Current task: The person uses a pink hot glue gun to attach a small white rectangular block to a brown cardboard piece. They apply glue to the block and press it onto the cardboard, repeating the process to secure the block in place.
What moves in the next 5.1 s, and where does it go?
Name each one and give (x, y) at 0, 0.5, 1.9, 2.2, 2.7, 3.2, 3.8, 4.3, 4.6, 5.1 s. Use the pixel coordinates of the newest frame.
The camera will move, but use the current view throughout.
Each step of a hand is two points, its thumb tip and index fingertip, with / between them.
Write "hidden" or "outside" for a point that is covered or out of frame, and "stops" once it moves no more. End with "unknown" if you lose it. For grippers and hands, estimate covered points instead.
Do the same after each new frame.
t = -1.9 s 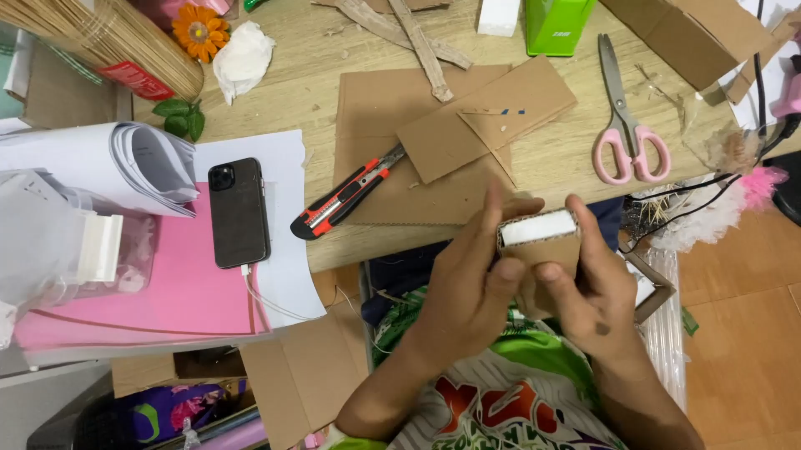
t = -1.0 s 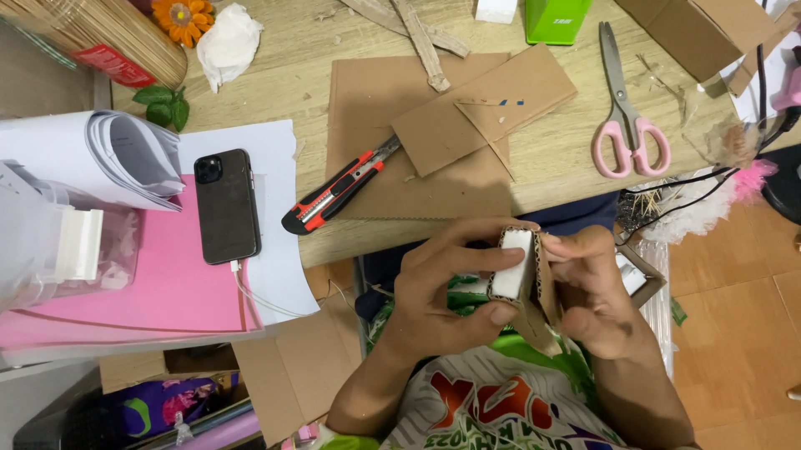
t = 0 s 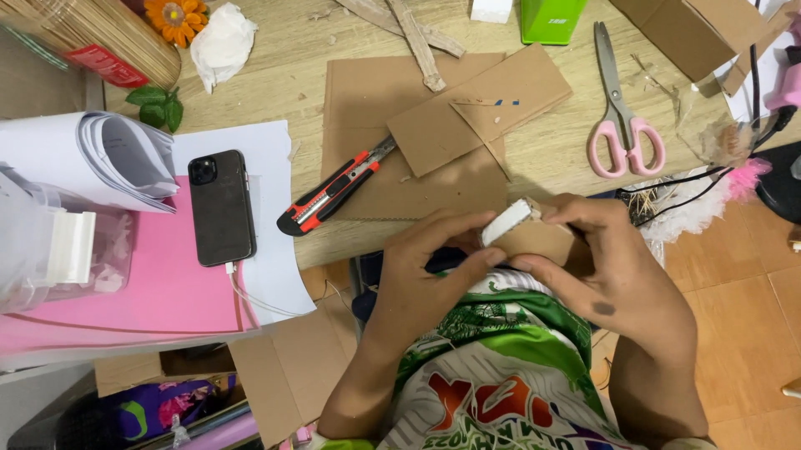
long folded cardboard sleeve: (541, 241) (505, 204) (567, 223) (566, 178) (551, 158) (549, 157) (560, 157) (544, 134) (532, 120) (512, 121)
small white foam block: (506, 222) (429, 176) hidden hidden hidden hidden hidden hidden hidden hidden
left hand: (501, 255)/(495, 218) (431, 201)/(426, 189) (481, 287)/(482, 254) (509, 267)/(517, 248) (515, 247)/(518, 234) (524, 252)/(532, 237) (532, 240)/(513, 201) (496, 209)/(484, 185) (475, 189)/(475, 159) (473, 196)/(462, 167)
right hand: (524, 259)/(556, 215) (522, 251)/(536, 183) (653, 211)/(666, 178) (652, 138)/(680, 67) (557, 171)/(594, 111) (558, 171)/(619, 116) (562, 164)/(621, 124) (577, 163)/(601, 115) (706, 156)/(694, 126) (633, 172)/(623, 156)

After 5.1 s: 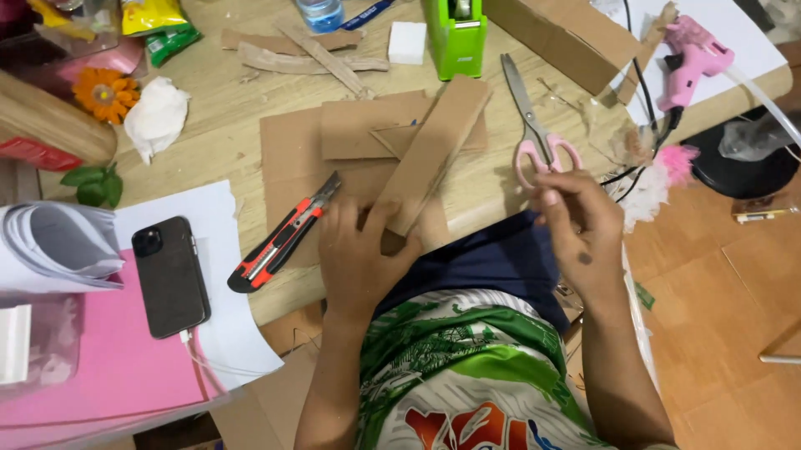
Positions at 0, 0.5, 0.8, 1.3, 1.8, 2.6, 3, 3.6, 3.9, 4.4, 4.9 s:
long folded cardboard sleeve: (434, 155) (392, 132) (388, 136) (429, 152) (439, 143) (414, 144) (413, 141) (416, 144) (416, 146) (414, 146) (419, 140)
small white foam block: hidden hidden hidden (410, 228) (429, 210) (417, 213) stops
pink hot glue gun: (692, 55) (692, 55) (692, 55) (692, 55) (692, 55) (692, 55) (692, 55) (692, 55) (692, 55) (692, 55) (688, 84)
small flat cardboard rectangle: (382, 129) (320, 123) (303, 85) (306, 93) stops
large flat cardboard sheet: (344, 175) (312, 173) (308, 157) (320, 158) stops
thin wooden skewer: (386, 145) (341, 146) (326, 114) (338, 113) stops
left hand: (412, 228)/(396, 203) (372, 226)/(352, 214) (368, 225)/(347, 211) (423, 219)/(402, 201) (427, 217)/(406, 203) (385, 212)/(382, 194) (411, 211)/(399, 205) (405, 214)/(403, 201) (418, 216)/(403, 200) stops
right hand: (546, 188)/(535, 175) (384, 200)/(403, 186) (370, 176)/(364, 131) (450, 181)/(443, 173) (451, 189)/(452, 188) (445, 190)/(439, 183) (437, 192)/(445, 181) (459, 199)/(436, 187) (452, 220)/(445, 212) (445, 219)/(442, 211) (704, 87)/(700, 103)

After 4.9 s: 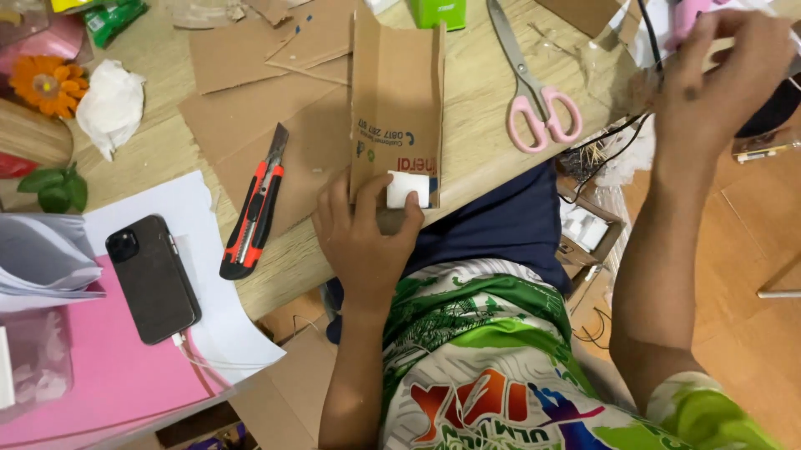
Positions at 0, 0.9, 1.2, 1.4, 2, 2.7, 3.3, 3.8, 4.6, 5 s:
long folded cardboard sleeve: (397, 110) (397, 110) (404, 114) (405, 116) (404, 117) (405, 120) (406, 121) stops
pink hot glue gun: (695, 18) (668, 91) (548, 177) (510, 201) (487, 201) (489, 209) (489, 204) (494, 210) (494, 219) (496, 222)
left hand: (406, 191)/(386, 182) (414, 196)/(407, 187) (429, 196)/(404, 185) (428, 201)/(404, 182) (424, 200)/(405, 184) (429, 199)/(404, 185) (429, 198)/(405, 184) (432, 200)/(406, 185) (430, 206)/(407, 184) (429, 207)/(406, 185)
right hand: (712, 20)/(708, 38) (657, 117)/(654, 79) (548, 208)/(544, 190) (526, 224)/(536, 228) (506, 223)/(507, 199) (511, 232)/(516, 202) (500, 235)/(498, 224) (502, 228)/(504, 233) (503, 235)/(501, 216) (506, 238)/(501, 208)

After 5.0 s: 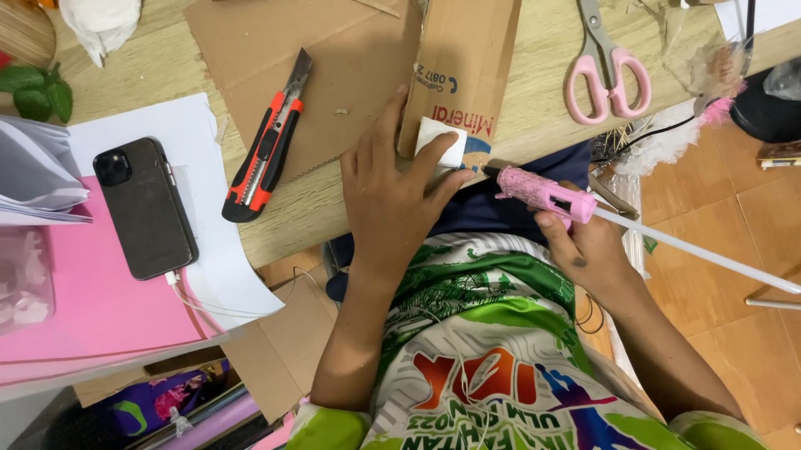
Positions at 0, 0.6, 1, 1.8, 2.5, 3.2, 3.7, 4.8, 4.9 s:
pink hot glue gun: (546, 195) (544, 188) (552, 194) (545, 182) (543, 175) (544, 183) (549, 173) (546, 190) (543, 180)
right hand: (544, 214)/(541, 180) (545, 212)/(564, 228) (553, 218)/(565, 222) (547, 205)/(573, 228) (541, 198)/(568, 225) (543, 208)/(542, 221) (549, 195)/(578, 226) (549, 211)/(547, 217) (545, 201)/(580, 239)

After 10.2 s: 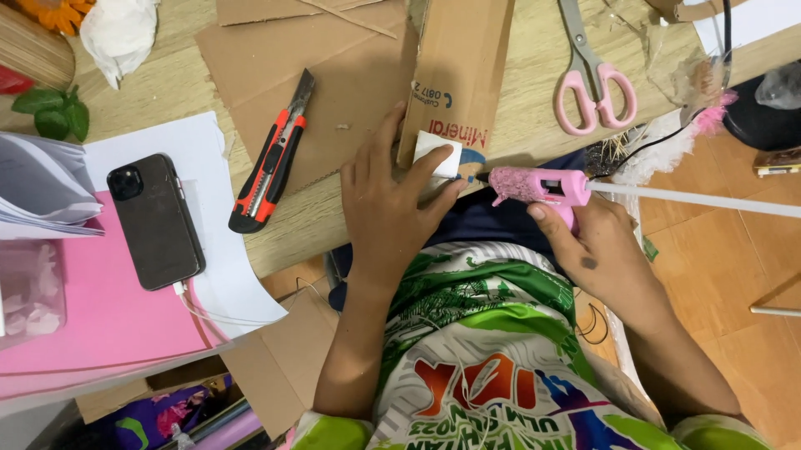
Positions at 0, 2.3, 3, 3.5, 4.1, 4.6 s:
long folded cardboard sleeve: (456, 75) (458, 75) (457, 74) (456, 77) (476, 88) (502, 85)
small white foam block: (438, 155) (442, 153) (441, 154) (437, 160) (457, 169) (478, 166)
pink hot glue gun: (538, 186) (777, 39) stops
left hand: (464, 174)/(448, 154) (462, 174)/(451, 151) (455, 172)/(449, 149) (449, 180)/(447, 159) (461, 185)/(465, 163) (479, 184)/(485, 164)
right hand: (537, 209)/(570, 230) (654, 111)/(643, 112) (489, 161)/(482, 145) (476, 168)/(493, 148) (495, 179)/(489, 172) (512, 175)/(501, 170)

